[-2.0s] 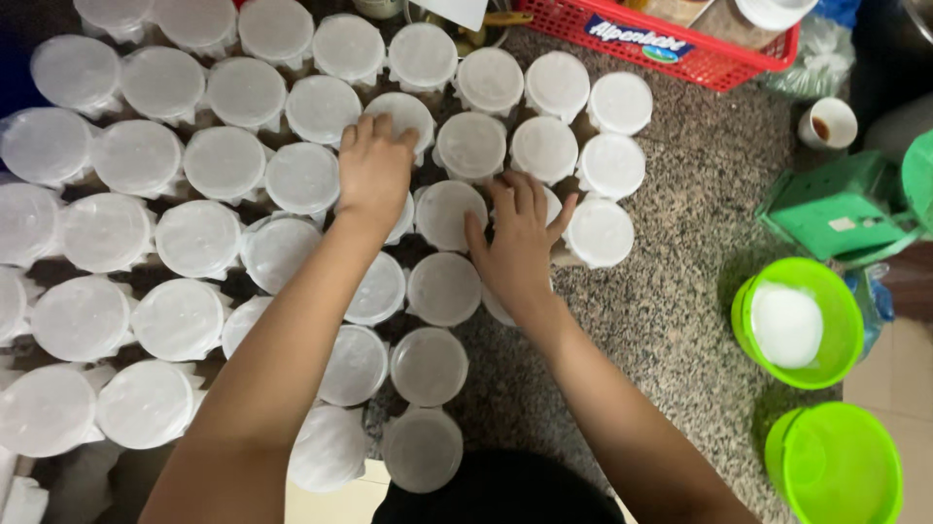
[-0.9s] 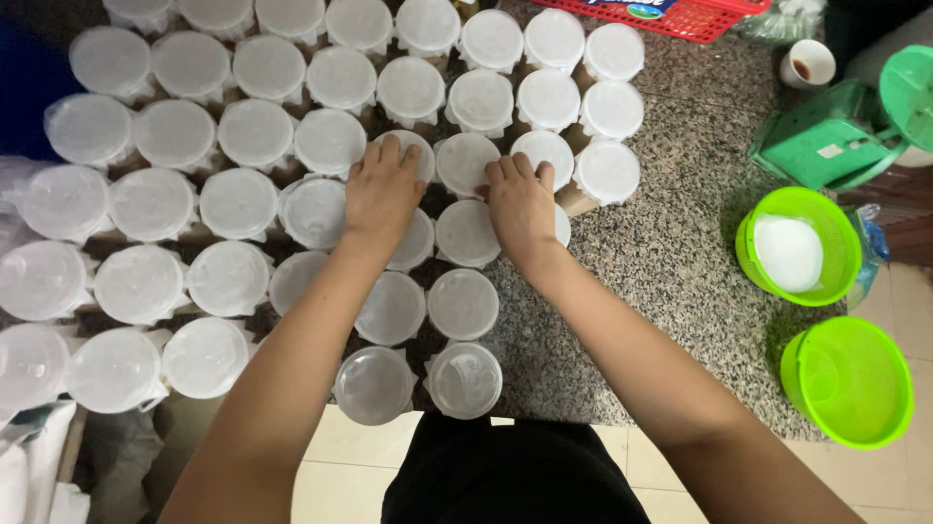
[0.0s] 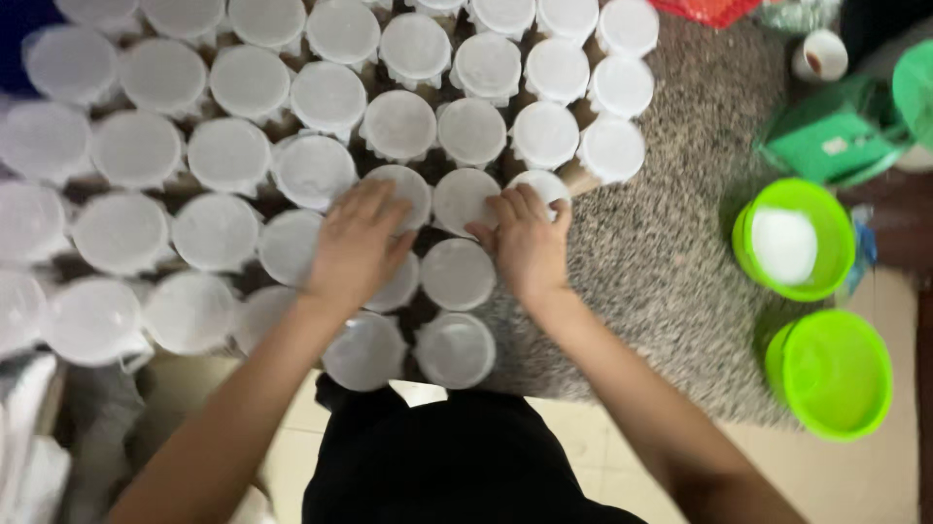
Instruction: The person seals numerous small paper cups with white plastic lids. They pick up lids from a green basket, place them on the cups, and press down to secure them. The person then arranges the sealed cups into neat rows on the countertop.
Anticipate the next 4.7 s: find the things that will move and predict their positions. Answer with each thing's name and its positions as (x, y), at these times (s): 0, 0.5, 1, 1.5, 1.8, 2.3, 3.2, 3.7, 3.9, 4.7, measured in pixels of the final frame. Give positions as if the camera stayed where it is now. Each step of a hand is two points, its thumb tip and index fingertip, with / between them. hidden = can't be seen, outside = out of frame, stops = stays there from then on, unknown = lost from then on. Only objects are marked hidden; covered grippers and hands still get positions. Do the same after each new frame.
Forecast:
left hand: (410, 234)/(404, 204) (357, 247)/(354, 222) (348, 239)/(355, 232) (360, 309)/(359, 292) (370, 316)/(378, 286) (371, 320)/(378, 284) (352, 418)/(367, 387) (335, 394)/(341, 349) (292, 384)/(272, 336) (190, 294)/(198, 269)
right hand: (470, 227)/(495, 198) (439, 241)/(470, 209) (456, 280)/(478, 260) (448, 310)/(459, 299) (453, 309)/(462, 299) (461, 369)/(473, 358) (419, 381)/(478, 356) (412, 414)/(470, 391) (375, 428)/(407, 400) (235, 372)/(279, 332)

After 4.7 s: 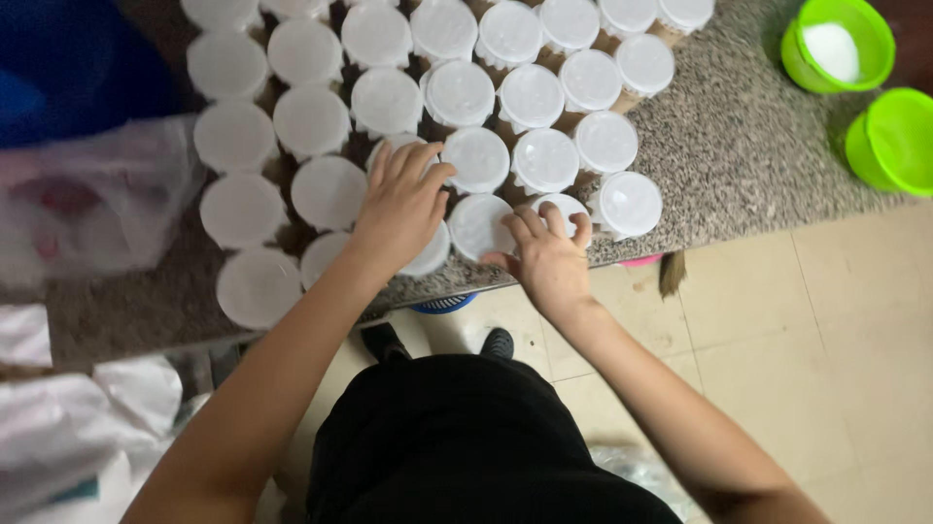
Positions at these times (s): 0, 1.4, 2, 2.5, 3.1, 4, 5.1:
left hand: (445, 198)/(449, 172) (458, 103)/(460, 73) (467, 82)/(458, 41) outside outside outside (407, 23)/outside
right hand: (485, 262)/(509, 218) (490, 165)/(506, 136) (484, 43)/(485, 20) (480, 37)/(481, 26) outside outside outside

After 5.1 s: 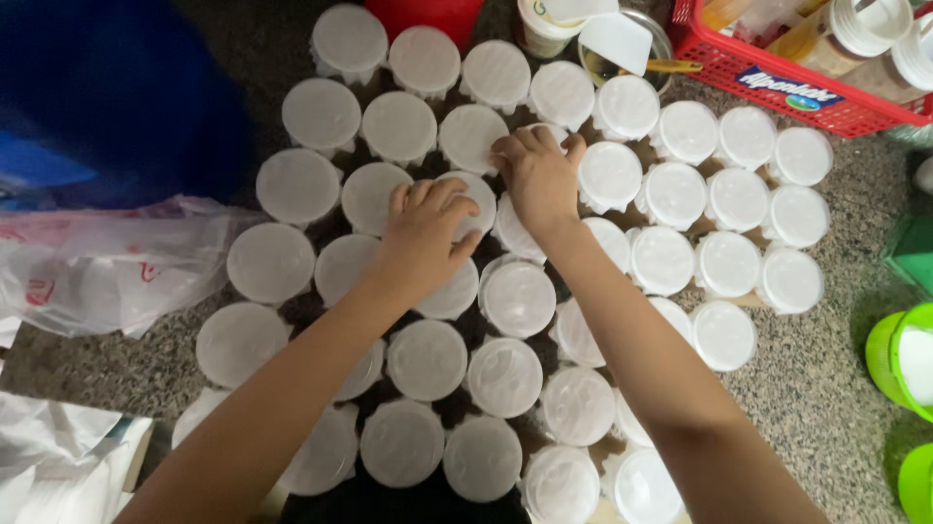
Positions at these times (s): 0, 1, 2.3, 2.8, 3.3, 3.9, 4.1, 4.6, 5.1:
left hand: (475, 237)/(473, 212) (420, 289)/(428, 268) outside/(383, 510) outside outside outside outside (175, 498)/(174, 474) (188, 486)/(189, 461)
right hand: (501, 162)/(500, 151) (462, 332)/(463, 318) (430, 438)/(435, 409) outside outside outside outside (303, 504)/(293, 495) (312, 489)/(302, 480)

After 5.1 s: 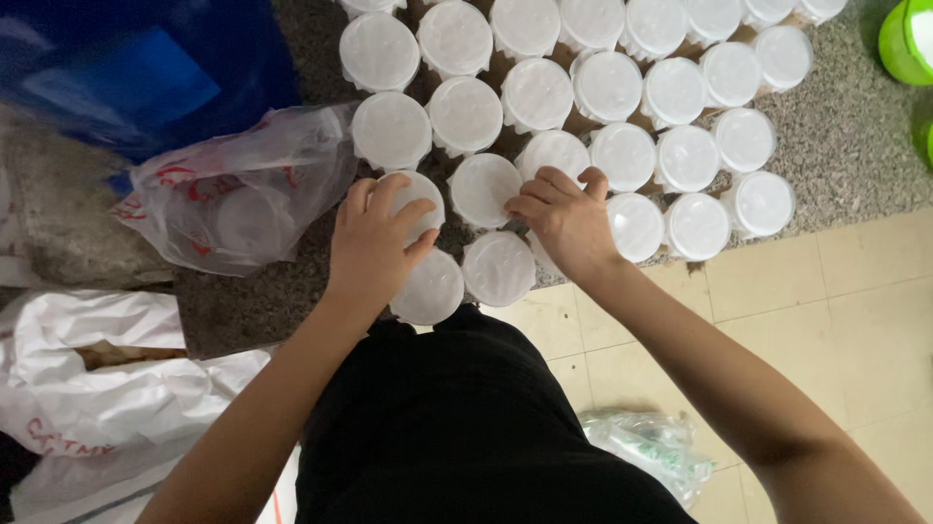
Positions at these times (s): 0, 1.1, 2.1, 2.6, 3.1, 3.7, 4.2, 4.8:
left hand: (430, 236)/(428, 208) (432, 137)/(420, 112) (426, 47)/(420, 25) (426, 44)/(416, 28) outside outside outside outside
right hand: (522, 215)/(514, 209) (502, 121)/(504, 110) (506, 24)/(502, 12) (509, 24)/(501, 10) outside outside outside outside

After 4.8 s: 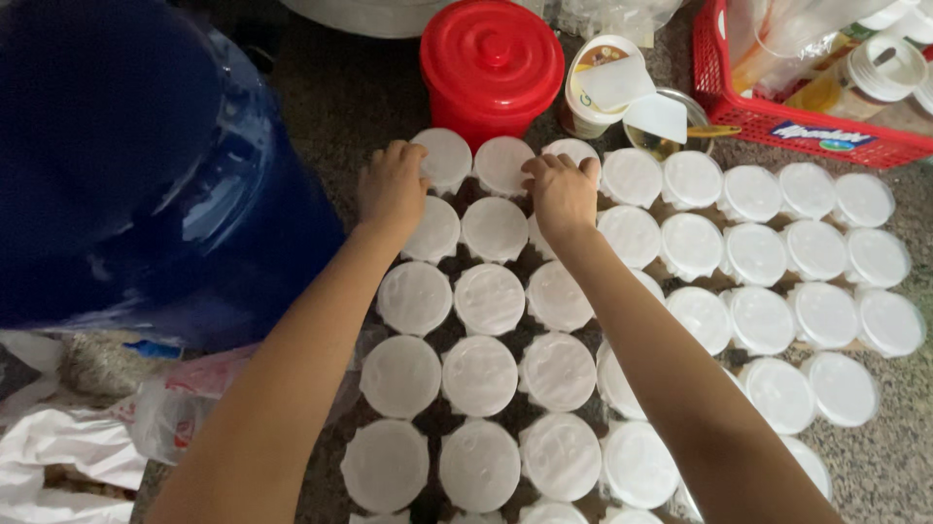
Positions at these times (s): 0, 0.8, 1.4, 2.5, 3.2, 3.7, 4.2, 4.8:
left hand: (425, 183)/(420, 153) (456, 181)/(450, 147) (642, 345)/(631, 282) outside outside outside outside outside
right hand: (529, 183)/(527, 172) (528, 185)/(528, 172) (640, 319)/(630, 292) outside outside outside outside outside

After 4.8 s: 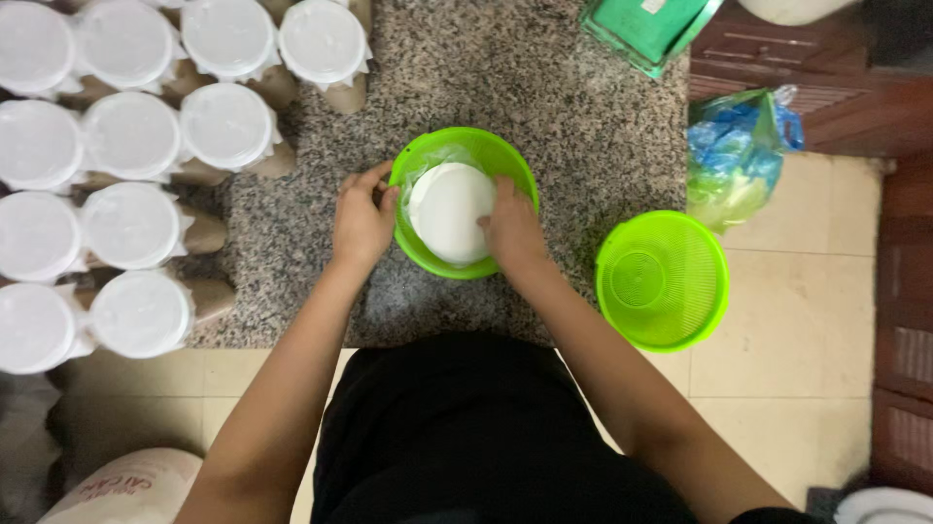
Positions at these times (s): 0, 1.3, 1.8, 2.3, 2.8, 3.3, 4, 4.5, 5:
green plastic basket with paper liners: (464, 202) (450, 211) (450, 211) (450, 211) (446, 258) (433, 253) stops
clear plastic bag of white paper liners: (449, 210) (455, 207) (450, 208) (448, 225) (443, 254) (447, 253) (437, 254) (426, 258) (424, 252)
round white paper liner sheets: (453, 213) (538, 154) (544, 146) (527, 120) (483, 141) (489, 160) (452, 197) (433, 216) (430, 236)
left hand: (394, 192)/(388, 163) (416, 179)/(419, 186) (442, 181)/(436, 180) (432, 243)/(450, 234) (420, 200)/(416, 190) (417, 216)/(428, 207) (405, 238)/(413, 197) (387, 235)/(398, 200) (386, 239)/(392, 198)
right hand: (480, 225)/(498, 181) (556, 172)/(555, 161) (561, 169)/(562, 155) (557, 147)/(553, 127) (511, 162)/(508, 143) (512, 178)/(513, 164) (492, 204)/(490, 190) (472, 224)/(479, 211) (472, 229)/(465, 218)

